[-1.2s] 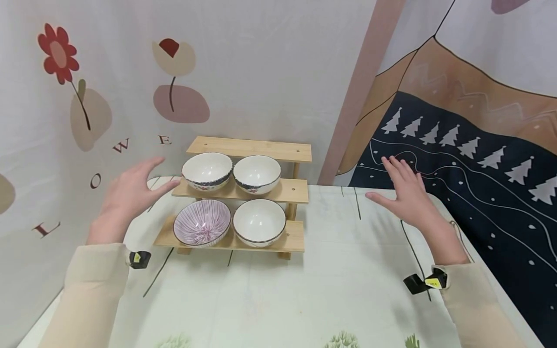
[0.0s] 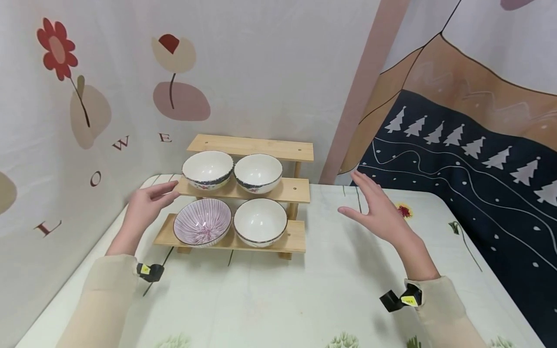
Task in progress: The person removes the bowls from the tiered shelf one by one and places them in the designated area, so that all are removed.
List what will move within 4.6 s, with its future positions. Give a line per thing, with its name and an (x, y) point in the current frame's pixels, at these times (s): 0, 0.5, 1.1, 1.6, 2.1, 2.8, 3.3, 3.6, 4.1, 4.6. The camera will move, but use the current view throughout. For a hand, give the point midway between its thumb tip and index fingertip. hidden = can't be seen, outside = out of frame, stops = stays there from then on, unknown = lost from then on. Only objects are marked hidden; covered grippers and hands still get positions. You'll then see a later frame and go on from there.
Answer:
right hand: (339, 191) (323, 193) (296, 203) (283, 211) (274, 217) (270, 218) (269, 218) (270, 217) (271, 219) (273, 222)

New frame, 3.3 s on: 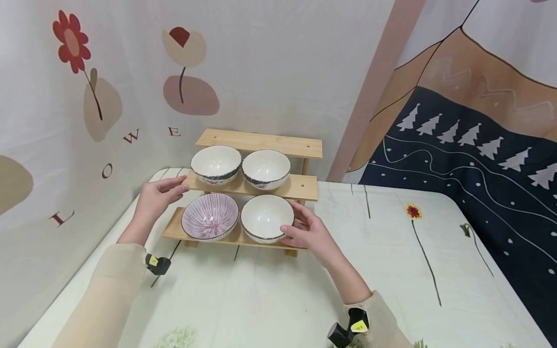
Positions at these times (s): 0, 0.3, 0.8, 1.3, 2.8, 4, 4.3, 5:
white bowl with brown rim: (267, 218) (267, 218) (267, 220) (269, 224) (290, 226) (308, 220) (314, 219) (325, 215)
right hand: (276, 215) (277, 213) (278, 215) (280, 219) (302, 220) (321, 216) (327, 214) (338, 210)

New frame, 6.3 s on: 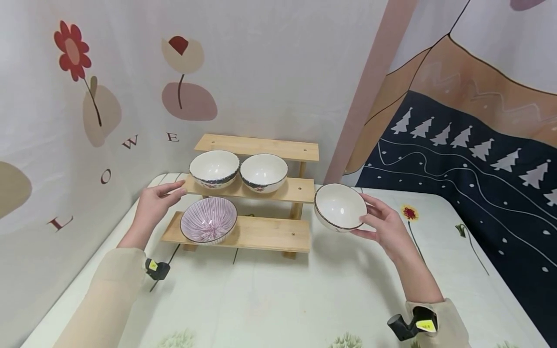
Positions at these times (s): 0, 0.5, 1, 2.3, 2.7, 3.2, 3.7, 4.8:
white bowl with brown rim: (340, 208) (346, 202) (348, 196) (350, 197) (350, 199) stops
right hand: (354, 204) (360, 199) (361, 195) (362, 199) (361, 202) (362, 205) (362, 206) (366, 204)

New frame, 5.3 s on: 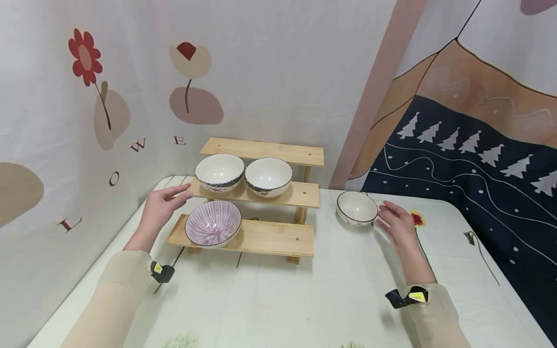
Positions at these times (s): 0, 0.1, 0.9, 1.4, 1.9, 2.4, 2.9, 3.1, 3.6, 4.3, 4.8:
right hand: (376, 206) (378, 205) (382, 201) (376, 199) (367, 201) (349, 204) (326, 209) (314, 212) (280, 220) (245, 224) (233, 221)

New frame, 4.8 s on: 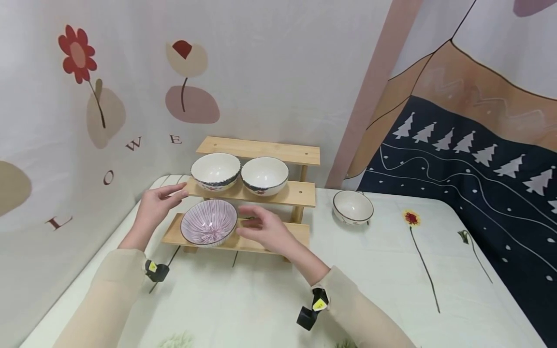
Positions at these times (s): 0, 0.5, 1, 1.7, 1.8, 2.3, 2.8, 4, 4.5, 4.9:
purple striped bowl: (209, 222) (208, 223) (208, 222) (207, 225) (206, 227) (209, 230) (222, 234) (268, 238) (286, 237) (297, 235)
right hand: (229, 220) (221, 216) (219, 213) (219, 214) (219, 215) (222, 217) (235, 221) (279, 224) (297, 224) (308, 224)

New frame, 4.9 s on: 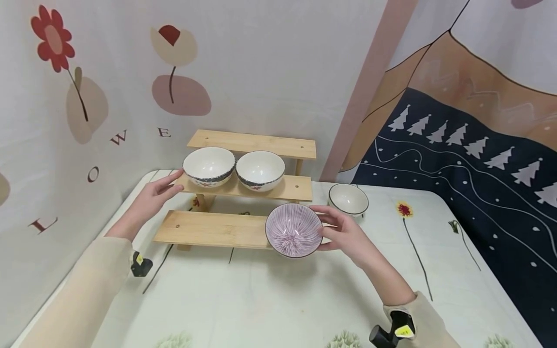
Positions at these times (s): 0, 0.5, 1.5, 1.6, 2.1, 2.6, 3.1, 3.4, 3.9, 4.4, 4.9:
purple striped bowl: (294, 230) (306, 230) (328, 233) (333, 232) (351, 227) (365, 218) (379, 210) (386, 205) (395, 199) (393, 200) (389, 202)
right hand: (306, 219) (318, 219) (340, 224) (344, 224) (364, 220) (380, 213) (393, 206) (400, 203) (407, 198) (403, 199) (402, 205)

